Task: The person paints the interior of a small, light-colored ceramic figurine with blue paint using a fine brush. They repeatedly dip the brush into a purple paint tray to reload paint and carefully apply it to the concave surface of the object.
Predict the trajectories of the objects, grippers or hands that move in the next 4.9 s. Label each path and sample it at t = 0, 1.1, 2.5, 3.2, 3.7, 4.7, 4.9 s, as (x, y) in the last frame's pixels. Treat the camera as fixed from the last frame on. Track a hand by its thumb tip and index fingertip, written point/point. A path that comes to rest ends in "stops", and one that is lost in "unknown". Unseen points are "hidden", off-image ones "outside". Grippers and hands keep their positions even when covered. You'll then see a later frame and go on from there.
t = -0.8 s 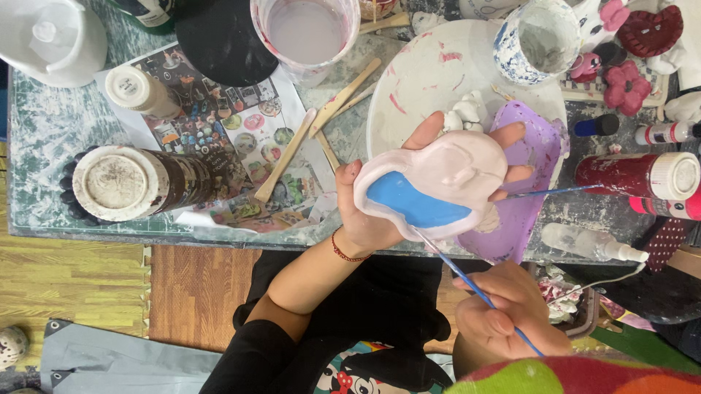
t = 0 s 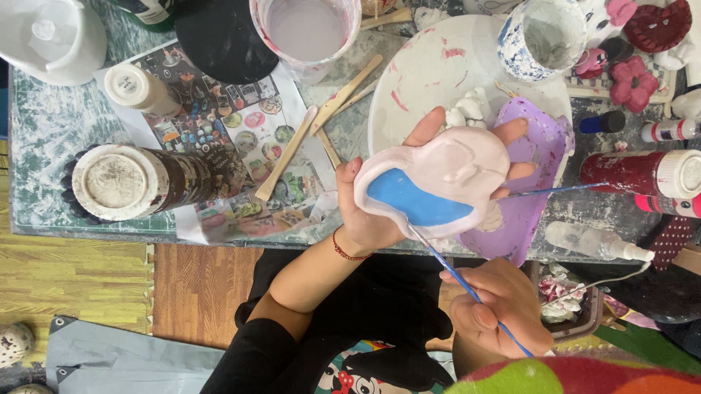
fine blue-handled paintbrush: (472, 292) (485, 292) (540, 303) (526, 295) (538, 294) (552, 296) (562, 299)
right hand: (481, 319)/(507, 297) (500, 308)/(514, 286) (558, 315)/(566, 291) (539, 304)/(553, 284) (551, 300)/(562, 278) (566, 298)/(615, 275) (586, 303)/(591, 289)

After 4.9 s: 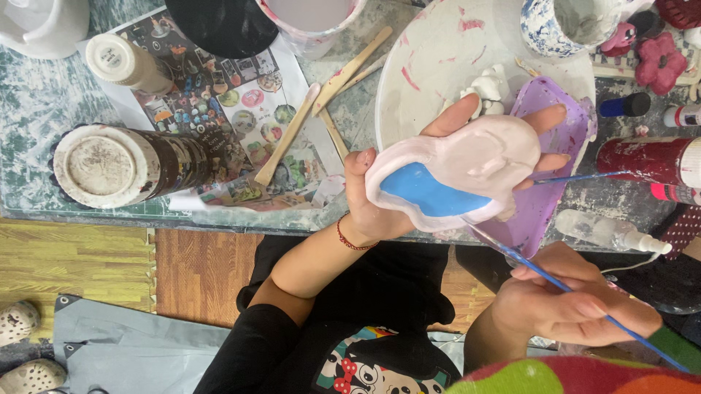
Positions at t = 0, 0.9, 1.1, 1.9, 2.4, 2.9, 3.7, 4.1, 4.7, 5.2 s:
fine blue-handled paintbrush: (573, 293) (565, 279) (573, 282) (575, 280) (579, 282) (575, 277) (582, 265) (576, 260) (585, 257) (598, 266)
left hand: (353, 137)/(468, 98) (358, 142)/(470, 104) (358, 142)/(469, 106) (357, 142)/(467, 106) (358, 142)/(466, 106) (357, 141)/(468, 105) (364, 142)/(470, 107) (366, 141)/(474, 107) (368, 143)/(470, 117) (364, 143)/(470, 117)
right hand: (599, 298)/(603, 283) (585, 286)/(586, 269) (595, 286)/(592, 271) (595, 284)/(594, 271) (614, 286)/(624, 268) (593, 278)/(597, 266) (616, 276)/(613, 248) (597, 265)/(593, 244) (612, 257)/(600, 244) (636, 275)/(670, 248)

